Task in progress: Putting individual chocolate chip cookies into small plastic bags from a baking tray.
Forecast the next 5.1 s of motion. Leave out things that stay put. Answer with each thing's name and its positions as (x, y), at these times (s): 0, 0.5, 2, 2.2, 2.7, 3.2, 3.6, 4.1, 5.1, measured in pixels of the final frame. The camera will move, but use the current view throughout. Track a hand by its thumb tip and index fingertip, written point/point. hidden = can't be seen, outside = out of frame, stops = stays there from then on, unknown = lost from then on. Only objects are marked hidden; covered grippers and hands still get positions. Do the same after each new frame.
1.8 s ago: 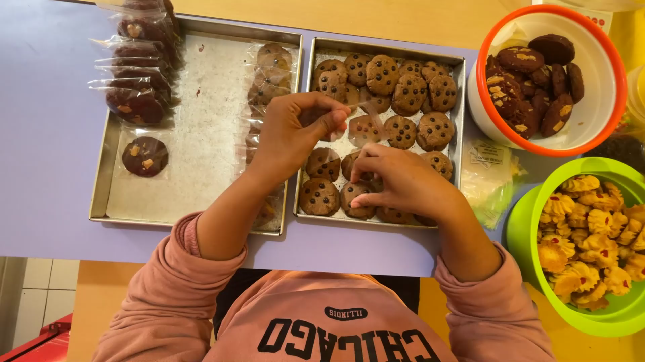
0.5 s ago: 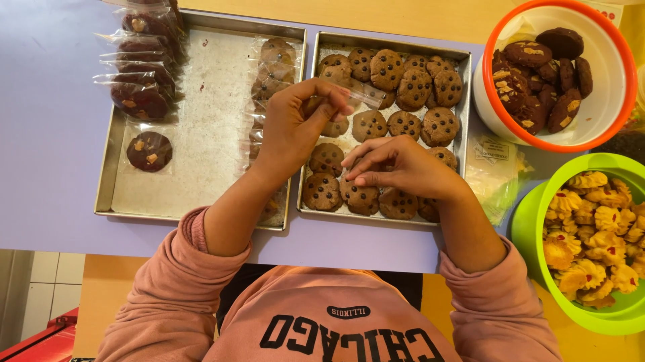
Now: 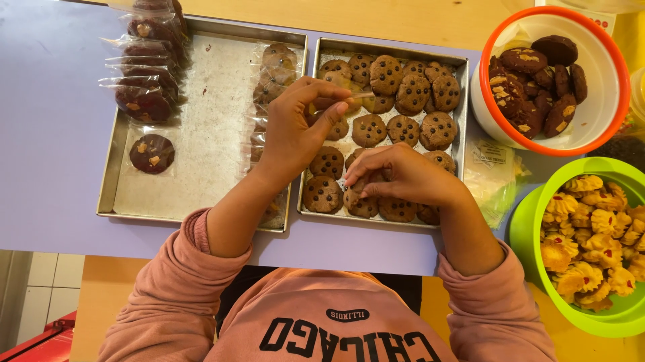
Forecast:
chocolate chip cookie: (360, 196) (417, 98) (371, 128) (367, 130) (359, 147) (360, 144) (380, 128) (397, 132) (364, 135)
small clear plastic bag: (350, 101) (342, 90) (359, 141) (360, 142) (359, 141) (363, 133) (382, 113) (406, 113) (367, 129)
left hand: (346, 102)/(349, 92) (342, 96)/(333, 102) (370, 148)/(361, 75) (369, 147)/(361, 78) (370, 141)/(358, 78) (366, 135)/(352, 76) (338, 102)/(348, 77) (334, 135)/(368, 96) (358, 121)/(365, 118)
right hand: (354, 197)/(345, 187) (420, 97)/(430, 89) (376, 126)/(389, 115) (373, 126)/(380, 116) (364, 137)/(363, 123) (365, 139)/(370, 118) (402, 109)/(404, 103) (421, 108)/(428, 106) (434, 132)/(403, 98)

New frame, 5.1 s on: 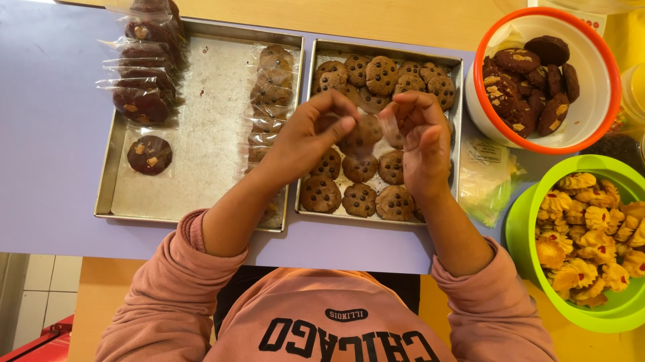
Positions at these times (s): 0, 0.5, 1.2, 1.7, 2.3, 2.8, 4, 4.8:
chocolate chip cookie: (360, 135) (363, 120) (369, 122) (369, 115) (367, 120) (365, 122) (365, 124) (274, 79)
small clear plastic bag: (363, 129) (366, 115) (369, 115) (369, 113) (367, 118) (365, 121) (365, 124) (274, 77)
left hand: (354, 121)/(360, 118) (354, 112)/(349, 111) (350, 109)/(352, 113) (353, 112)/(344, 126) (350, 122)/(336, 141) (348, 124)/(339, 118) (360, 126)/(361, 118) (268, 84)/(256, 89)
right hand: (428, 131)/(398, 98) (384, 116)/(377, 113) (396, 111)/(388, 119) (398, 114)/(395, 129) (391, 124)/(391, 142) (384, 130)/(396, 149) (370, 132)/(372, 117) (406, 109)/(409, 102)

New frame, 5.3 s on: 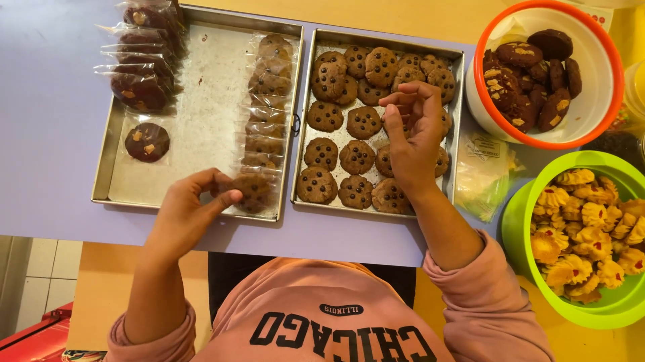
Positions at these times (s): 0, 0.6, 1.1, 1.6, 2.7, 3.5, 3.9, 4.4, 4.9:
chocolate chip cookie: (251, 191) (251, 199) (258, 205) stops
small clear plastic bag: (253, 192) (252, 199) (260, 206) stops
stack of clear plastic bags: (482, 169) (482, 169) (482, 169) (482, 169) (459, 165) (454, 159) (365, 117) (362, 154) (377, 150)
clear plastic bag with label: hidden hidden hidden hidden hidden hidden hidden (404, 105) (405, 80)
left hand: (244, 194)/(238, 193) (246, 207)/(225, 207) (283, 165)/(266, 143) (350, 105)/(343, 109) (353, 116)/(347, 115) (368, 135)/(356, 119) (373, 170)/(379, 83) (374, 138)/(372, 142) (370, 123)/(372, 131)
right hand: (392, 103)/(401, 88) (434, 98)/(436, 91) (468, 168)/(475, 154) (466, 160)/(472, 142) (468, 152)/(473, 143) (490, 148)/(494, 149) (415, 111)/(419, 115) (373, 182)/(415, 87) (415, 159)/(438, 96)

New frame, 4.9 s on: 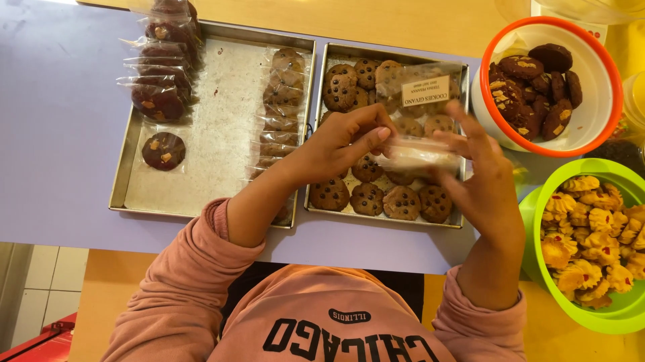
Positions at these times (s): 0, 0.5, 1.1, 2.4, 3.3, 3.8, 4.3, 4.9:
stack of clear plastic bags: (416, 156) (395, 171) (368, 180) (496, 157) (478, 162) (498, 163) stops
clear plastic bag with label: (421, 93) (393, 64) (303, 69) (355, 78) (357, 85) (370, 82) (384, 109) (371, 119)
left hand: (387, 133)/(389, 140) (362, 98)/(370, 108) (310, 63)/(333, 83) (353, 105)/(371, 86) (361, 114)/(369, 75) (369, 106)/(361, 62) (384, 126)/(381, 117) (374, 118)/(394, 103)
right hand: (427, 167)/(451, 107) (404, 156)/(409, 142) (375, 160)/(372, 155) (520, 153)/(519, 152) (481, 186)/(490, 170) (403, 136)/(431, 83) (408, 111)/(408, 112) (411, 112)/(405, 115)

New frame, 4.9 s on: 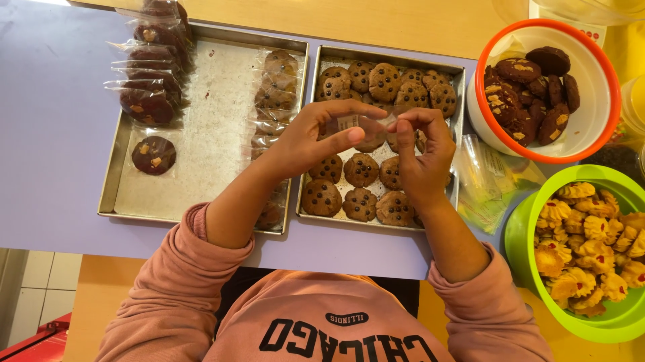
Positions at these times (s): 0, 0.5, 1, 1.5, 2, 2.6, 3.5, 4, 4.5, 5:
clear plastic bag with label: (361, 126) (359, 132) (367, 138) (367, 141) (368, 130) (370, 134) (344, 106) (344, 108) (344, 108) (356, 159)
chocolate chip cookie: (361, 170) (361, 170) (361, 170) (361, 170) (361, 170) (361, 170) (359, 168) (359, 168) (366, 157) (418, 109)
left hand: (362, 127)/(384, 109) (360, 116)/(373, 95) (369, 143)/(385, 125) (374, 149)/(376, 130) (372, 140)/(375, 117) (371, 137)/(363, 128) (353, 101)/(333, 102) (354, 101)/(334, 104) (354, 103)/(337, 104) (378, 151)/(369, 143)
right hand: (403, 118)/(397, 121) (388, 124)/(388, 120) (374, 131)/(372, 132) (372, 134)/(373, 133) (387, 127)/(377, 124) (402, 121)/(397, 115) (347, 184)/(368, 158) (350, 168)/(356, 146) (362, 162)/(360, 136) (423, 112)/(456, 90)

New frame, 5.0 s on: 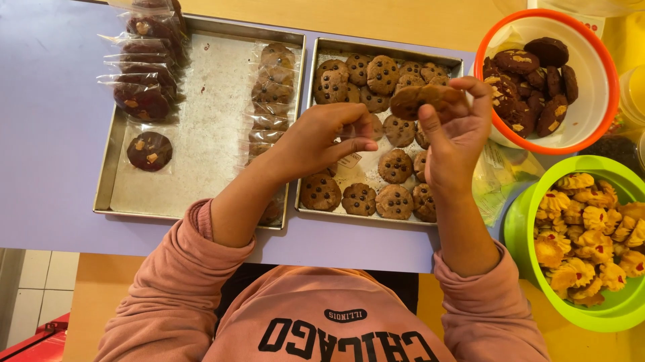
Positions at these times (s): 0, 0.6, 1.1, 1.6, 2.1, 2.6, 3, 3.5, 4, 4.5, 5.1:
clear plastic bag with label: (355, 153) (354, 154) (352, 152) (350, 141) (349, 138) (346, 139) (348, 137) (338, 127) stops
chocolate chip cookie: (418, 101) (384, 129) (371, 132) (364, 127) (361, 124) (356, 127) (357, 121) (345, 116) stops
left hand: (377, 144)/(369, 136) (375, 141)/(361, 131) (373, 142)/(370, 95) (368, 129)/(359, 86) (369, 128)/(359, 84) (369, 121)/(360, 84) (369, 130)/(363, 100) (360, 119)/(355, 100) (355, 115)/(352, 93) stops
right hand: (423, 104)/(455, 82) (394, 127)/(425, 88) (386, 127)/(404, 93) (379, 129)/(386, 107) (367, 136)/(377, 108) (362, 139)/(370, 112) (365, 135)/(371, 110) (472, 101)/(494, 75) (481, 111)/(489, 88) (481, 114)/(487, 92) (478, 107)/(488, 95)

